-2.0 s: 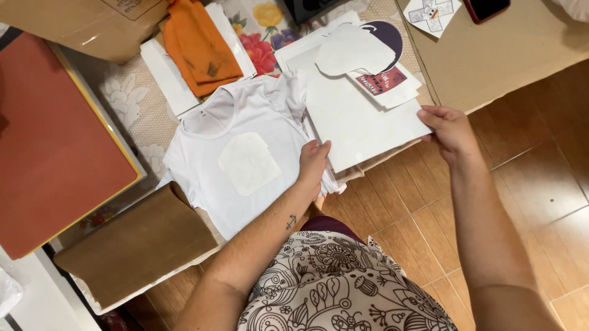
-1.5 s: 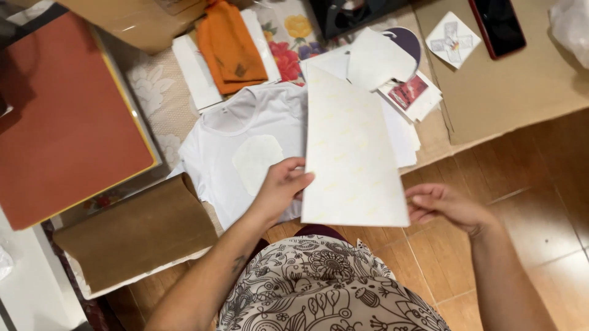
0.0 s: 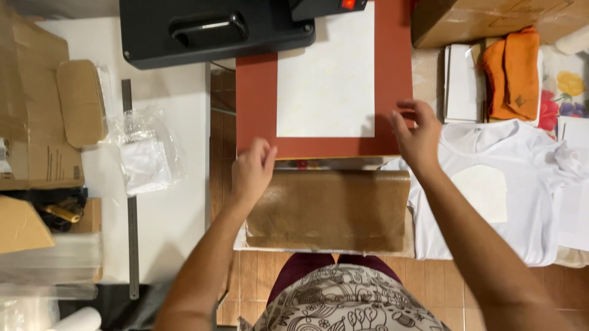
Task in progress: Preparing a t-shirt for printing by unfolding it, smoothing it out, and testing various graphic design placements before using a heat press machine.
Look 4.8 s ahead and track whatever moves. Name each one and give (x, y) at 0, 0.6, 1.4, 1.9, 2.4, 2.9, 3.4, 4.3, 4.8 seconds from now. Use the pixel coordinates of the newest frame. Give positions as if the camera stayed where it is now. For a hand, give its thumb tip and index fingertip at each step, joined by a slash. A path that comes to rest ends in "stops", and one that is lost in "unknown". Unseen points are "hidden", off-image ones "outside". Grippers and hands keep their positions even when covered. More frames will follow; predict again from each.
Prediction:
brown teflon sheet: (327, 210) (326, 212) (331, 209) (331, 160) (331, 156) (327, 96) (326, 86) (327, 159) (327, 159)
black heat press swing head: (216, 23) (216, 23) (216, 23) (216, 23) (216, 23) (216, 23) (216, 23) outside (223, 19)
left hand: (273, 157)/(266, 155) (259, 253)/(263, 228) (233, 194)/(234, 188) (231, 158)/(216, 154) (250, 179)/(244, 175) (237, 128)/(225, 127) (238, 138)/(231, 132) (213, 38)/(193, 2) (247, 75)/(238, 45)
right hand: (386, 124)/(394, 116) (396, 247)/(388, 231) (440, 158)/(440, 153) (422, 142)/(444, 129) (418, 171)/(421, 168) (411, 120)/(423, 115) (413, 140)/(427, 133) (409, 156)/(426, 142) (350, 147)/(357, 129)

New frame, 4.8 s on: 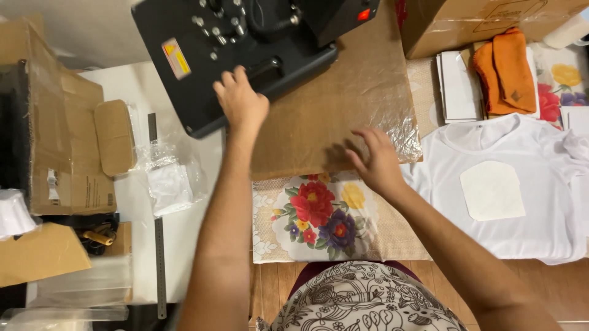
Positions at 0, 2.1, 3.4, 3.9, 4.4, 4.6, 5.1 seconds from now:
black heat press swing head: (230, 51) (328, 89) (321, 96) stops
left hand: (253, 96)/(244, 71) (249, 63)/(236, 42) (371, 184)/(348, 177) outside outside outside outside

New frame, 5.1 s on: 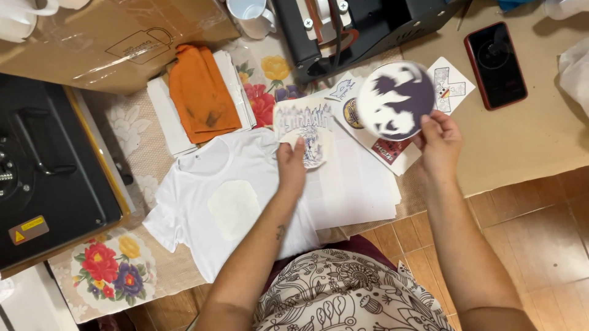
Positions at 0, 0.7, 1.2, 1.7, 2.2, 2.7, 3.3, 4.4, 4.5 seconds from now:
round purple and white print: (398, 101) (304, 195) (363, 166) (374, 161) (371, 154) stops
cutout with flame lettering and figure: (304, 133) (288, 202) (342, 180) (342, 167) (342, 173) (338, 168) stops
sheet with red and yellow prints: (373, 133) (373, 133) (373, 133) (370, 123) (382, 91) (254, 197) (238, 207) (238, 201) (237, 201)
left hand: (305, 141)/(302, 127) (292, 191)/(289, 185) (339, 179)/(326, 168) (352, 199)/(333, 172) (350, 199)/(330, 170) (240, 229)/(240, 218) (210, 229)/(213, 229) (200, 228)/(206, 224) (200, 227)/(205, 223)
right hand: (417, 121)/(422, 116) (396, 140)/(409, 119) (413, 130)/(415, 123) (373, 104)/(381, 85) (415, 81)/(413, 81) (292, 196)/(302, 182) (277, 205)/(282, 200) (280, 199)/(284, 197) (280, 199)/(285, 197)

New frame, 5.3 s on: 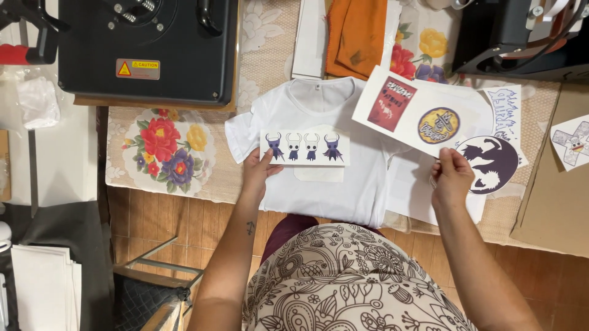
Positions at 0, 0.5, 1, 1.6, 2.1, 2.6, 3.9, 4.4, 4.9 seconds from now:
sheet with red and yellow prints: (419, 114) (382, 140) (426, 168) (459, 139) (456, 135) (402, 128) (228, 119) (302, 122) (523, 185)
strip with four horned characters: (305, 147) (332, 156) (386, 151) (546, 160) outside hidden hidden outside outside
rounded cutout with blue illustration: (319, 172) hidden hidden hidden hidden hidden (311, 154) (404, 191) (472, 188)
left hand: (270, 148)/(272, 146) (324, 139)/(325, 132) (368, 141)/(365, 140) (377, 134)/(376, 123) (379, 131)/(377, 122) (326, 127)/(310, 128) (214, 130)/(201, 135) (261, 118)/(243, 117) (411, 156)/(390, 145)
right hand: (444, 149)/(444, 151) (422, 165)/(424, 164) (426, 182)/(449, 160) (582, 166)/outside outside (422, 150)/(431, 137) (332, 145)/(337, 134) (437, 193)/(445, 187) (512, 192)/(521, 185)

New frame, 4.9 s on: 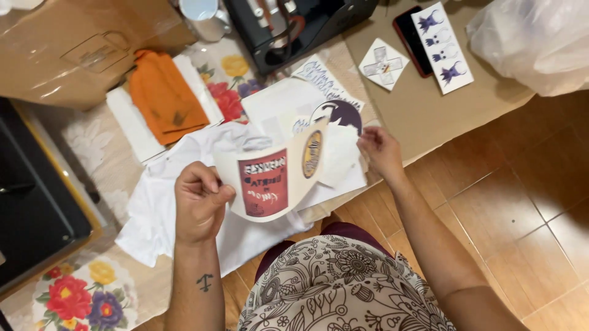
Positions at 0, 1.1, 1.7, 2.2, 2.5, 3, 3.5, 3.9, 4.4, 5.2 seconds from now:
round purple and white print: (339, 118) (339, 118) (339, 118) (339, 118) (339, 118) (336, 113) (368, 85) (394, 75) (397, 78) (382, 119)
sheet with red and yellow prints: (276, 177) (459, 40) stops
rounded cutout with blue illustration: (339, 154) (330, 136) (330, 136) (330, 136) (330, 136) (330, 138) (322, 137) (326, 135) (357, 154) (336, 140)
square paper with cross print: (383, 64) (383, 64) (376, 71) (391, 72) (439, 53) (441, 58) stops
curved flame lettering cutout: (322, 79) (322, 79) (322, 79) (322, 79) (322, 79) (322, 79) (336, 52) (341, 73) stops
left hand: (235, 186)/(213, 190) (301, 129)/(298, 128) (290, 138)/(288, 137) (326, 140)/(325, 137) (308, 155)/(305, 154) (314, 151)/(303, 154) (306, 154)/(302, 158) (312, 156)/(306, 158) (338, 164)/(337, 171) (339, 171)/(332, 163)
right hand: (363, 139)/(367, 129) (453, 47)/(477, 23) (387, 81)/(383, 76) (417, 81)/(417, 88) (445, 72)/(441, 60) (347, 118)/(349, 105) (383, 77)/(386, 66) (414, 62)/(415, 60) (421, 64)/(419, 65) (388, 88)/(390, 83)

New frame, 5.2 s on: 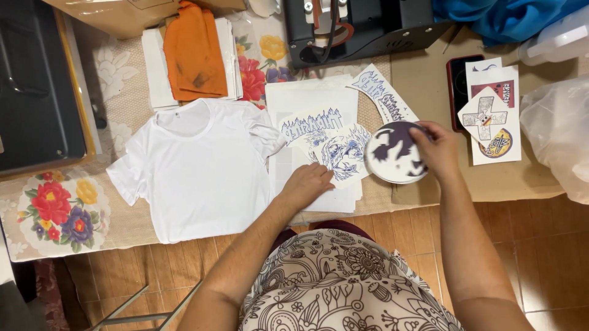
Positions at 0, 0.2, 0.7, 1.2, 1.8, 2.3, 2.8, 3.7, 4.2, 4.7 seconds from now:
small flame lettering print: (395, 107) (395, 107) (392, 105) (246, 153) (135, 161) (100, 164) (98, 168) (122, 169) (134, 165) (134, 163)
left hand: (333, 187)/(330, 176) (330, 180)/(327, 172) (308, 177)/(309, 174) (232, 190)/(233, 187) (203, 154)/(205, 155) (199, 159)/(202, 162) (199, 162)/(198, 165) (217, 153)/(220, 148) (218, 154)/(220, 147) (213, 179)/(210, 158)
right hand: (415, 126)/(419, 121) (395, 120)/(401, 126) (384, 127)/(409, 111) (314, 143)/(320, 133) (240, 153)/(245, 140) (241, 150)/(249, 137) (245, 151)/(252, 141) (241, 154)/(249, 155) (245, 153)/(251, 155) (248, 151)/(255, 154)

